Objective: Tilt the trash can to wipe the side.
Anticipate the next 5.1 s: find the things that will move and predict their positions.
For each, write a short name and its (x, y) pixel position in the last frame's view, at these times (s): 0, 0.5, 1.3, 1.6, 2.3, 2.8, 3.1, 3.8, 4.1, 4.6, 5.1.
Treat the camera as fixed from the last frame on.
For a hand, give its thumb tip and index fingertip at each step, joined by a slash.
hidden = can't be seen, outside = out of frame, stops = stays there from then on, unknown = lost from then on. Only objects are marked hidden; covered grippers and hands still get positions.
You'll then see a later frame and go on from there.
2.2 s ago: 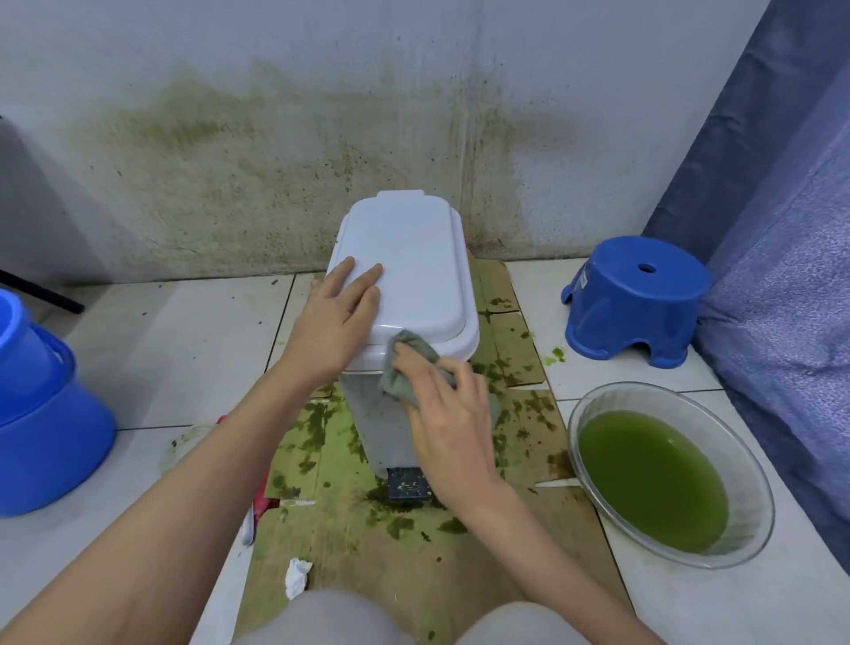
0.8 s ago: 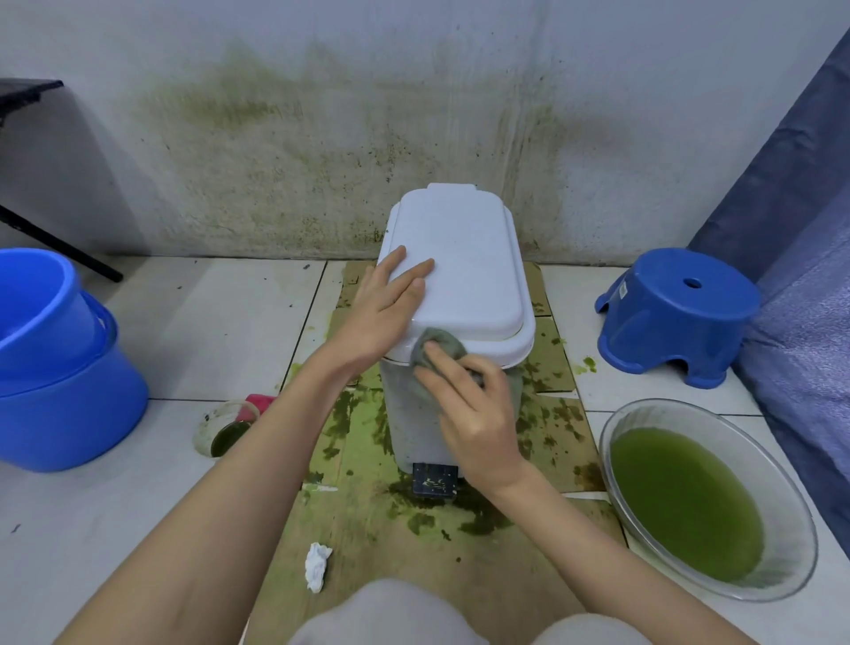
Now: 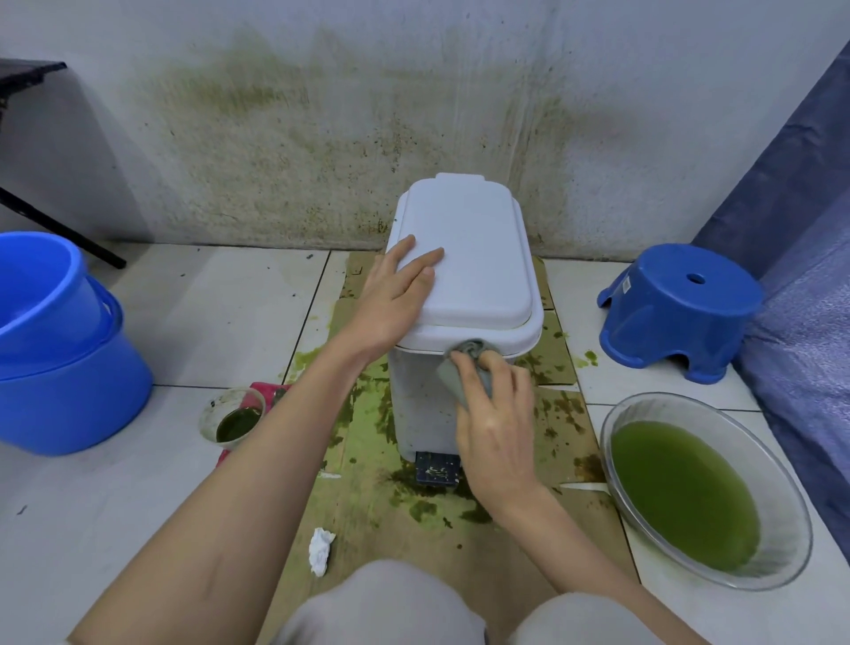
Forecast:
white pedal trash can: (458, 323) (460, 323) (477, 283) (475, 279) (478, 272) (478, 275) (474, 273) (479, 272) (469, 276) stops
grey-green cloth: (466, 368) (521, 362) (504, 282) (483, 278) (508, 240) (480, 232) (473, 312) (495, 238) (451, 282) (463, 357) (454, 369)
left hand: (430, 265)/(443, 248) (430, 267)/(446, 250) (472, 191)/(475, 190) (480, 161)/(469, 163) (496, 152)/(478, 153) (489, 155)/(478, 157) (482, 155)/(470, 156) (494, 155)/(479, 155) (477, 163)/(465, 160) (471, 168)/(459, 165) (482, 163)/(468, 163)
right hand: (473, 396)/(462, 355) (513, 374)/(517, 336) (479, 300)/(492, 260) (469, 301)/(465, 260) (485, 244)/(504, 205) (454, 235)/(471, 193) (456, 329)/(459, 286) (486, 253)/(487, 208) (446, 289)/(424, 264) (479, 374)/(433, 353) (455, 389)/(426, 373)

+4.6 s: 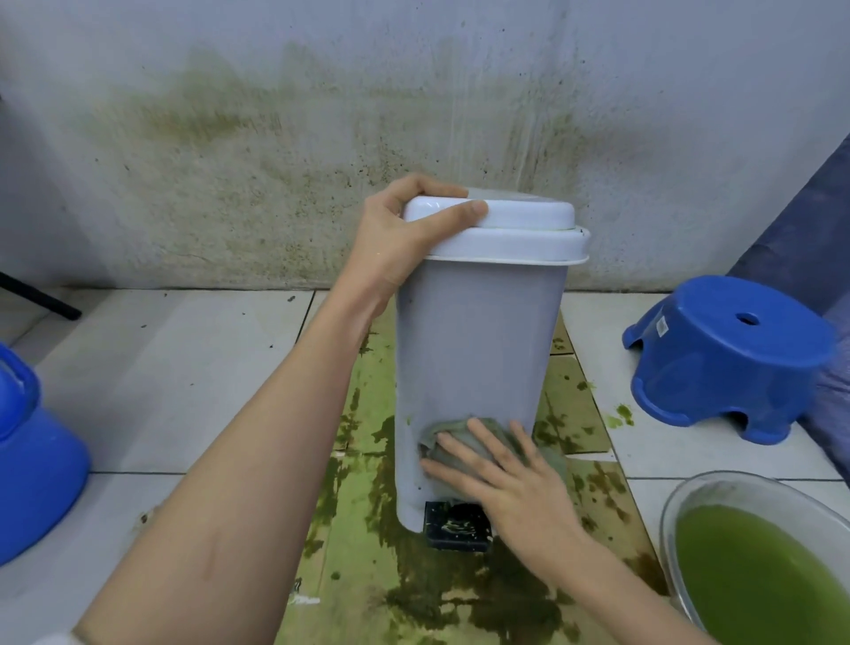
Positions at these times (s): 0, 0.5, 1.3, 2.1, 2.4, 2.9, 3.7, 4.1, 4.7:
white pedal trash can: (478, 359) (486, 354) (495, 366) (507, 368) (506, 363) (505, 366) (488, 367) (491, 383) (489, 437)
grey-green cloth: (475, 452) (464, 473) (493, 551) (467, 493) (475, 367) (498, 370) (447, 508) (471, 548) (498, 571)
left hand: (481, 206)/(463, 201) (496, 198)/(476, 198) (499, 231)/(472, 227) (527, 248)/(503, 236) (538, 246)/(514, 235) (525, 246)/(501, 234) (491, 276)/(472, 262) (496, 326)/(474, 306) (483, 413)/(456, 382)
right hand: (499, 475)/(435, 447) (468, 505)/(427, 477) (487, 588)/(474, 552) (459, 516)/(413, 484) (458, 371)/(437, 334) (481, 375)/(450, 356) (455, 543)/(417, 511) (487, 600)/(452, 548) (525, 596)/(492, 533)

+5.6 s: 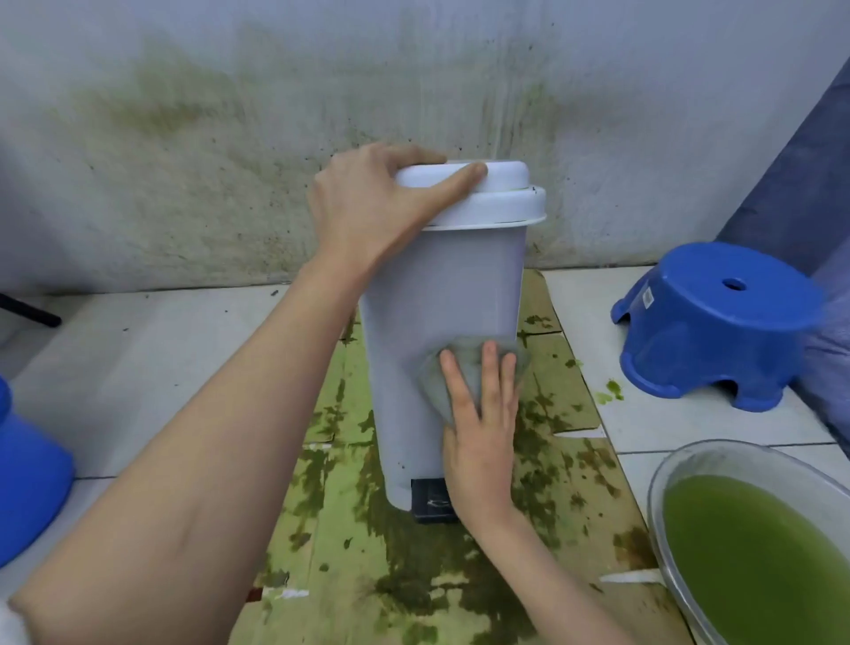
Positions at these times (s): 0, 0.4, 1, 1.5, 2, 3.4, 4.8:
white pedal trash can: (445, 330) (441, 329) (440, 312) (442, 307) (441, 302) (437, 327) (443, 329)
grey-green cloth: (469, 376) (481, 284) (498, 309) (495, 469) (474, 421) (458, 472) (412, 498)
left hand: (478, 157)/(448, 151) (471, 155)/(457, 146) (495, 206)/(451, 138) (491, 195)/(449, 134) (493, 189)/(448, 132) (488, 217)/(445, 158) (495, 220)/(448, 163)
right hand: (463, 411)/(455, 353) (459, 295)/(493, 237) (482, 285)/(523, 237) (496, 470)/(503, 413) (471, 451)/(454, 401) (494, 533)/(421, 493) (401, 546)/(395, 514)

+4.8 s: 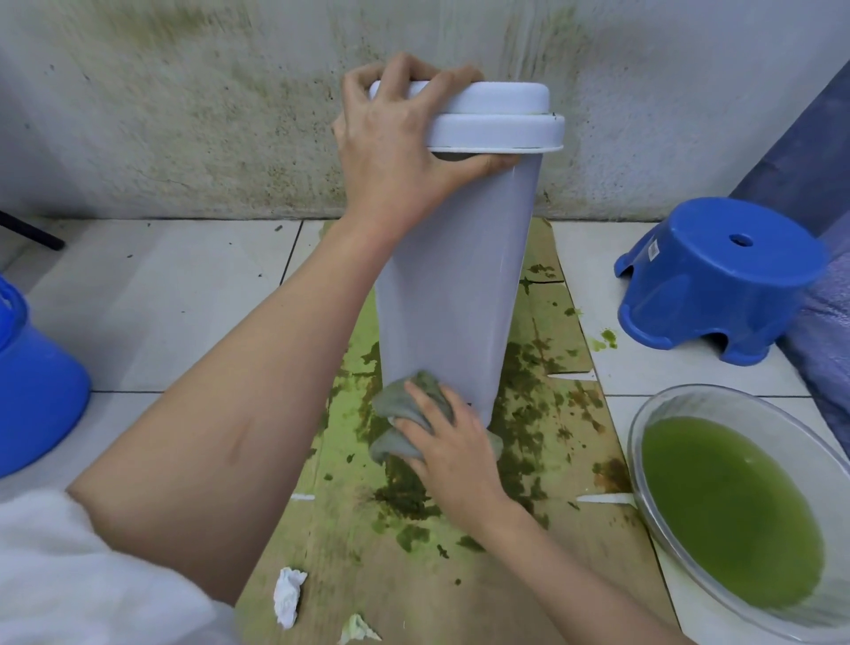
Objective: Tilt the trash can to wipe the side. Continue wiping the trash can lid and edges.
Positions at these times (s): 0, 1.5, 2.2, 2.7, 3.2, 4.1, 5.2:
white pedal trash can: (456, 253) (456, 256) (455, 268) (457, 305) (450, 316) (445, 337) (445, 337)
grey-green cloth: (414, 416) (409, 396) (489, 260) (564, 308) (555, 348) (466, 306) (459, 205)
left hand: (517, 139)/(473, 78) (511, 155)/(473, 91) (463, 140)/(473, 122) (458, 294)/(467, 258) (458, 300)/(469, 258) (453, 259)/(495, 230) (442, 167)/(385, 158)
right hand: (402, 456)/(398, 428) (402, 416)/(397, 384) (544, 218)/(585, 181) (596, 258)/(562, 265) (563, 282)/(574, 249) (632, 67)/(551, 79) (525, 203)/(563, 193)

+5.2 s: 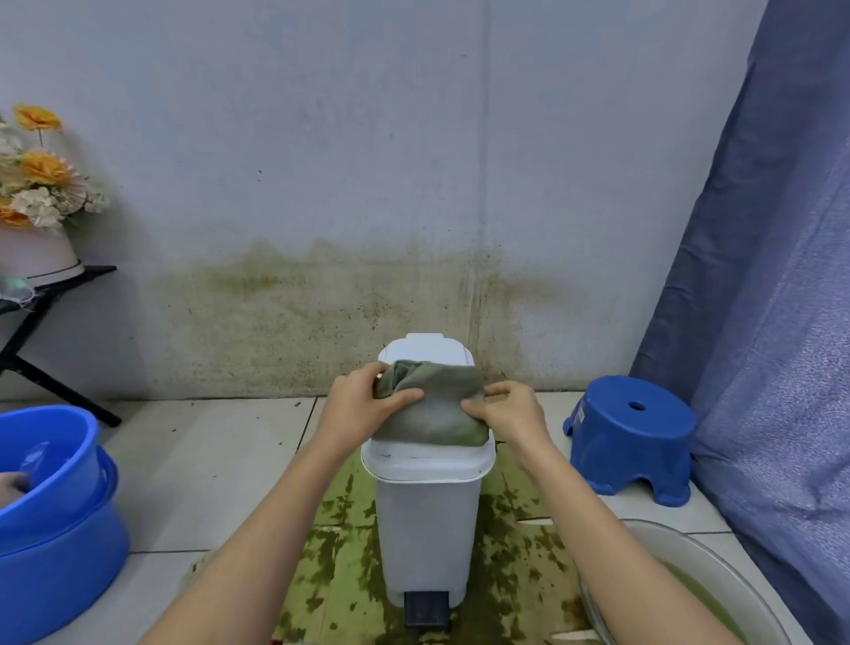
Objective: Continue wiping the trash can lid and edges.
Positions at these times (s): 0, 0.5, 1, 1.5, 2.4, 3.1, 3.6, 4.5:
grey-green cloth: (430, 403) (435, 417) (404, 396) (401, 440) (372, 440) (377, 464) (383, 474) (388, 491)
left hand: (422, 390)/(396, 384) (438, 423)/(415, 407) (408, 394)/(407, 374) (399, 419)/(382, 399) (372, 415)/(378, 435) (380, 472)/(394, 441) (387, 471)/(406, 459) (378, 493)/(400, 476)
right hand: (461, 401)/(481, 394) (489, 403)/(512, 396) (483, 421)/(482, 401) (451, 384)/(460, 369) (445, 398)/(451, 384) (444, 401)/(454, 386) (445, 401)/(455, 388) (410, 416)/(424, 400)

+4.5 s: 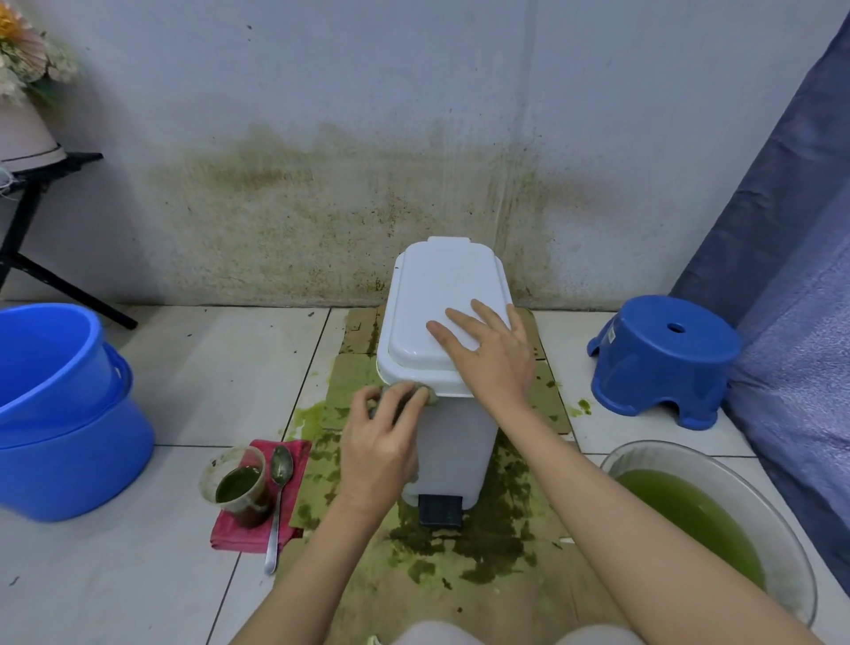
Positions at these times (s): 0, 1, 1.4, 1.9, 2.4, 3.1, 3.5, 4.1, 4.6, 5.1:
grey-green cloth: (405, 404) (373, 426) (373, 427) (367, 414) (376, 399) (380, 380) (374, 401) (378, 366) (377, 320) (376, 356)
left hand: (394, 405)/(419, 389) (370, 369)/(369, 357) (368, 366)/(370, 355) (364, 354)/(369, 343) (377, 349)/(380, 338) (392, 379)/(397, 369) (376, 328)/(381, 325) (384, 318)/(387, 311) (389, 271)/(393, 279) (392, 296)/(396, 286)
right hand: (431, 325)/(447, 309) (441, 321)/(452, 310) (443, 321)/(452, 310) (445, 321)/(452, 310) (449, 322)/(453, 311) (454, 321)/(455, 310) (455, 321)/(457, 310) (459, 323)/(459, 311) stops

